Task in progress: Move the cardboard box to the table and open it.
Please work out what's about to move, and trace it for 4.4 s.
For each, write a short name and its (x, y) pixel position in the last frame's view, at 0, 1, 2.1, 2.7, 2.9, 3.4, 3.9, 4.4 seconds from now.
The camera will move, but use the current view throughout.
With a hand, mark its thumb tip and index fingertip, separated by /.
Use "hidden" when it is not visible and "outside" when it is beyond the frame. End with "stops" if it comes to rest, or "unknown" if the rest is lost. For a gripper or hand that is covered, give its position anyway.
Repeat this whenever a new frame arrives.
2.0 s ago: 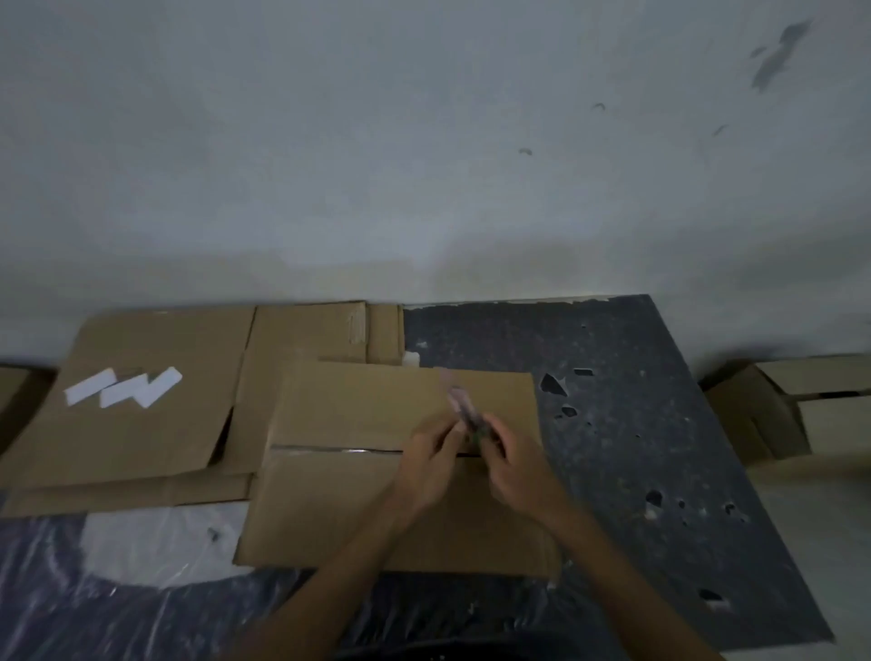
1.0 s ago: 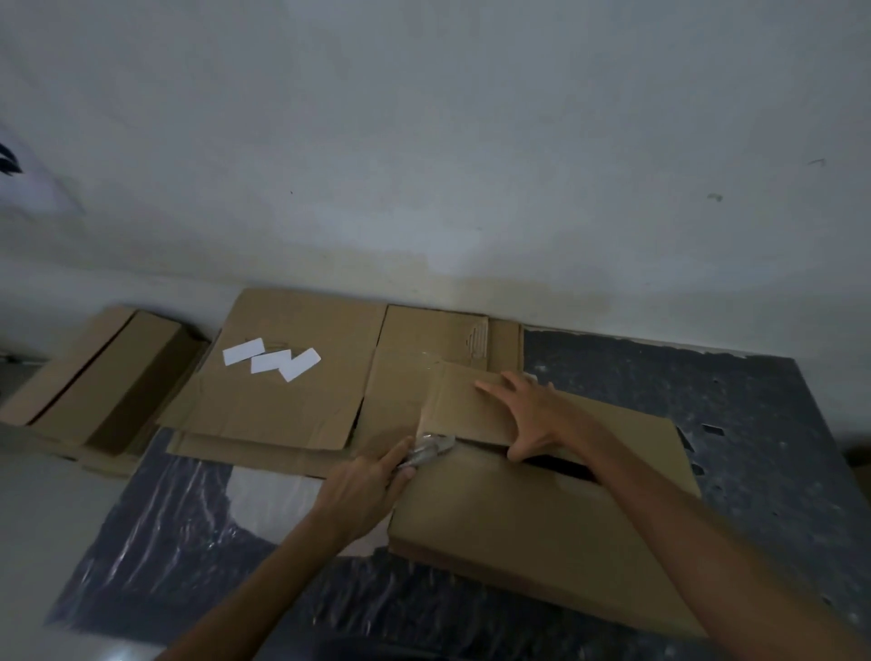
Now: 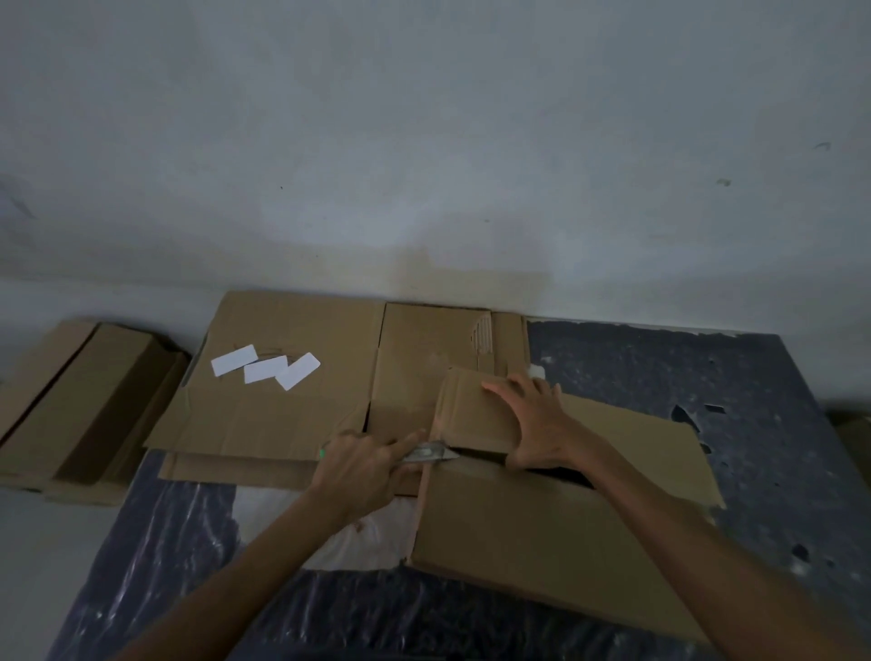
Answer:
cardboard box with printed interior: (565, 493) (578, 516) (591, 518) stops
green and clear utility knife: (415, 454) (413, 497) (425, 540) (428, 523) (435, 512) (428, 526) stops
left hand: (416, 456)/(417, 434) (416, 493)/(414, 472) (426, 556)/(420, 524) (427, 530)/(420, 498) (430, 500)/(414, 514) (421, 499)/(403, 525) (421, 505)/(402, 528) (417, 515)/(398, 542)
right hand: (506, 461)/(485, 380) (487, 501)/(477, 413) (473, 519)/(437, 449) (477, 506)/(487, 462) (478, 514)/(488, 515) (457, 561)/(479, 525) (456, 553)/(477, 529) (455, 539)/(469, 538)

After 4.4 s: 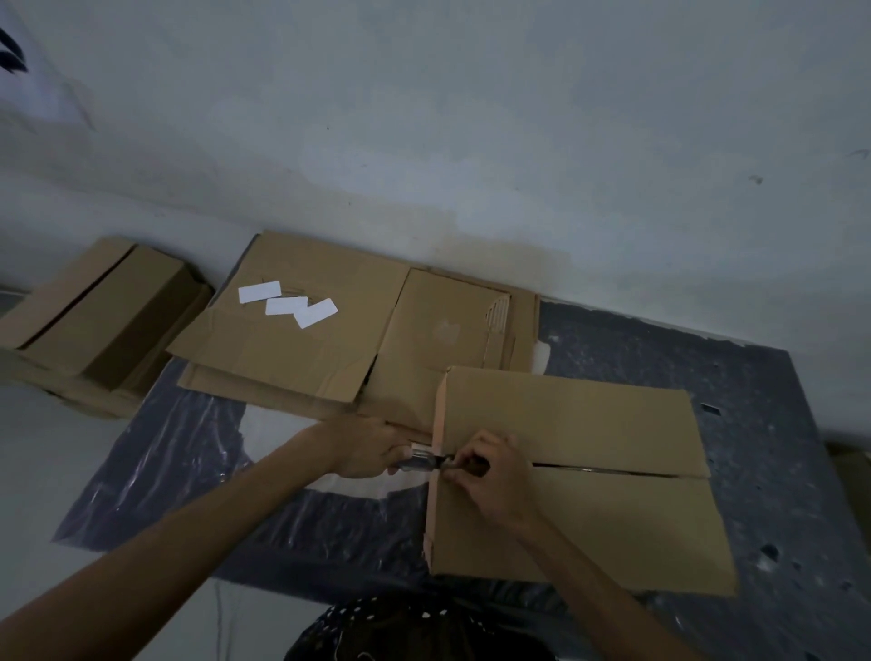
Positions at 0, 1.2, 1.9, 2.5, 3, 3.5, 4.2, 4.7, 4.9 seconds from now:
cardboard box with printed interior: (574, 474) (590, 484) (591, 541) (591, 525) (584, 505) (573, 499) (572, 501) (591, 493) (598, 503)
green and clear utility knife: (419, 455) hidden hidden hidden hidden (382, 521) stops
left hand: (411, 443)/(389, 466) (452, 419)/(452, 436) (492, 410)/(473, 425) (493, 448)/(498, 412) (498, 414)/(505, 386) (476, 432)/(461, 416) (460, 436)/(455, 409) (525, 452)/(459, 402) (555, 478)/(469, 409)
right hand: (442, 472)/(455, 470) (456, 495)/(460, 466) (629, 647)/(683, 512) (620, 597)/(651, 498) (606, 558)/(641, 478) (496, 420)/(455, 376) (473, 380)/(460, 381) (606, 378)/(637, 334) (741, 418)/(778, 427)

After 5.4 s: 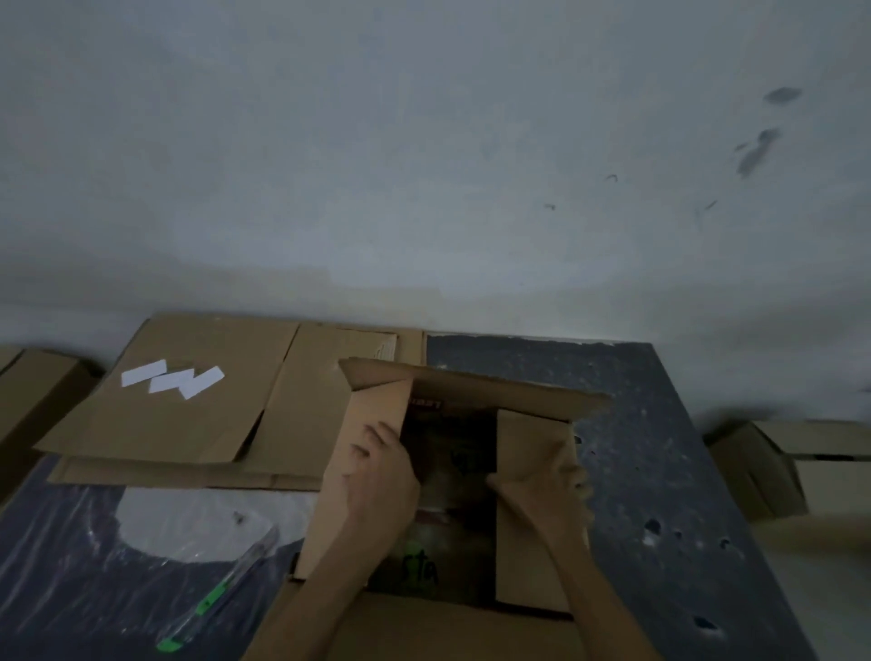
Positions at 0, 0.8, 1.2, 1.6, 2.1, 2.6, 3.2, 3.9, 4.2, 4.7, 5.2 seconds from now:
cardboard box with printed interior: (449, 504) (556, 401) (576, 413) (570, 447) (582, 470) (581, 470) (635, 495) (651, 493) (642, 490) (646, 478) (593, 458)
left hand: (397, 460)/(374, 420) (442, 377)/(453, 310) (469, 428)/(445, 367) (496, 509)/(442, 434) (517, 590)/(463, 477) (459, 363)/(455, 365) (532, 494)/(516, 434) (472, 465)/(495, 489) (458, 463)/(473, 480) (558, 425)/(568, 435) (516, 474)/(514, 498)
right hand: (482, 470)/(569, 445) (693, 388)/(723, 326) (680, 421)/(726, 370) (632, 492)/(680, 433) (673, 572)/(692, 551) (447, 466)/(517, 413) (640, 588)/(609, 496) (508, 493)/(533, 461) (518, 504)/(549, 491) (595, 466)/(584, 446) (623, 495)/(600, 486)

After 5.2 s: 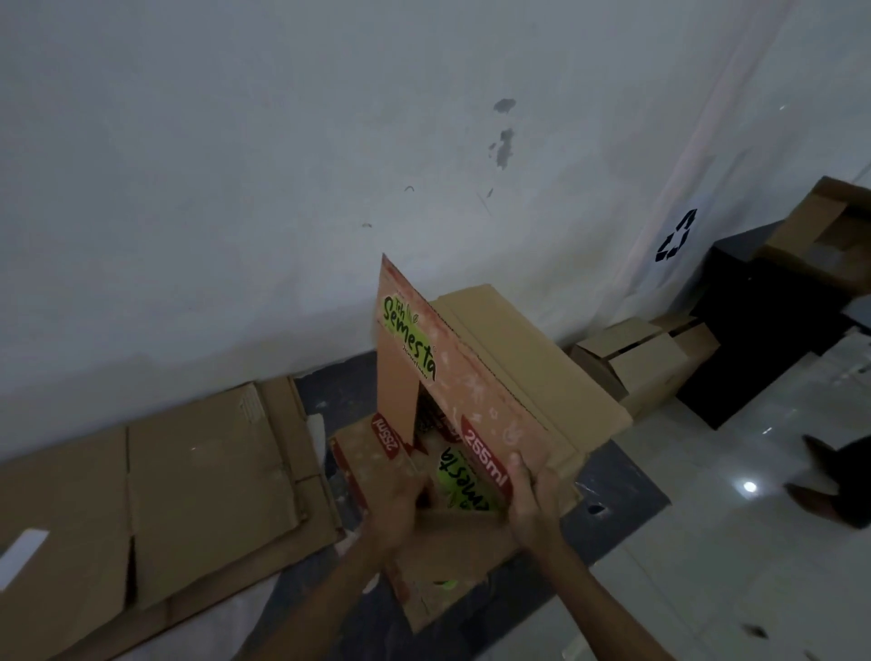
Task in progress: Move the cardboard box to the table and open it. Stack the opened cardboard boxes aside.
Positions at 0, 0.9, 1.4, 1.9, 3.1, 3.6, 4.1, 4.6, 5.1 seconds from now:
cardboard box with printed interior: (476, 429) (463, 436) (396, 482) (390, 495) (168, 529) (160, 519) (66, 543) stops
left hand: (423, 473)/(429, 495) (336, 381)/(341, 373) (186, 501)/(216, 492) (338, 567)/(337, 575) outside outside outside outside outside
right hand: (506, 449)/(488, 451) (535, 451)/(523, 438) (384, 538)/(380, 500) (508, 508)/(520, 506) (273, 461)/(296, 439) (38, 557)/(44, 520) outside outside outside

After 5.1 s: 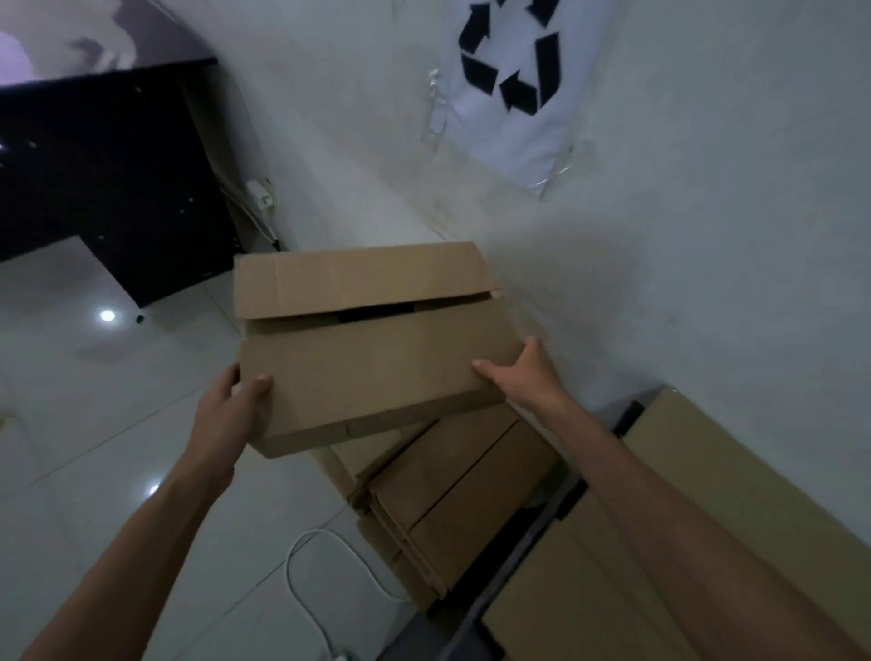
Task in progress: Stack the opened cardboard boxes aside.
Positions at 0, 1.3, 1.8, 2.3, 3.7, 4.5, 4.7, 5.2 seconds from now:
left hand: (264, 375)/(263, 358) outside outside unknown

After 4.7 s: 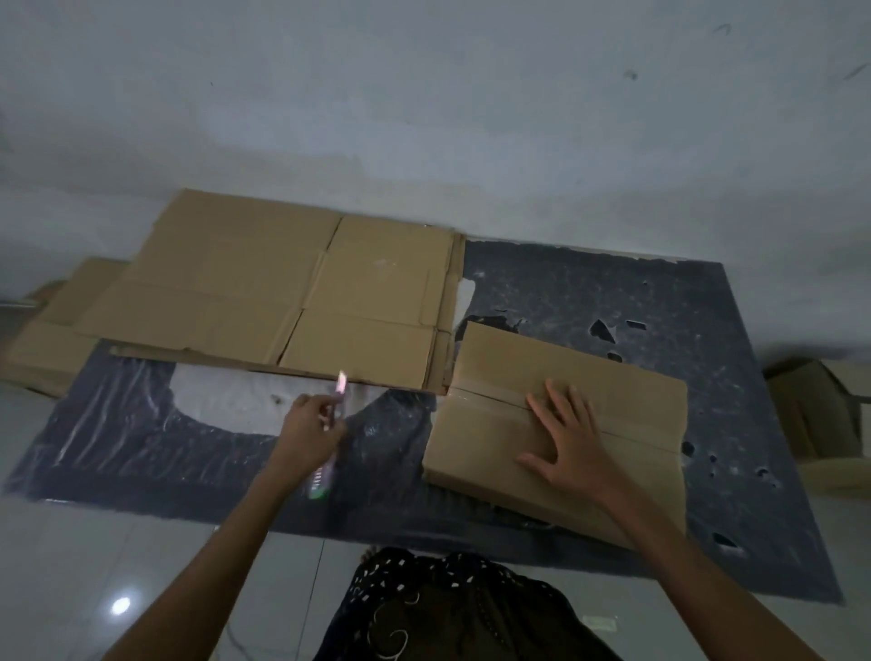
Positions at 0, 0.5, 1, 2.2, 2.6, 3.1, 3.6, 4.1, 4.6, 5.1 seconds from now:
green and clear utility knife: (329, 436) (490, 430) (503, 396) (505, 396) (544, 411) (739, 463) (740, 462) (729, 476) (719, 474) (728, 475)
left hand: (342, 416)/(343, 403) (485, 410)/(470, 402) (473, 415)/(447, 356) (473, 419)/(463, 355) (468, 419)/(472, 354) (510, 406)/(521, 367) (578, 450)/(586, 416) (648, 456)/(683, 386) (645, 455)/(684, 384) (634, 452)/(683, 390)
right hand: (516, 455)/(528, 388) (482, 423)/(482, 405) (518, 394)/(494, 373) (510, 415)/(478, 386) (552, 416)/(518, 387) (738, 491)/(695, 470) (749, 468)/(696, 430) (732, 496)/(694, 455) (710, 515)/(697, 464) (721, 505)/(697, 466)

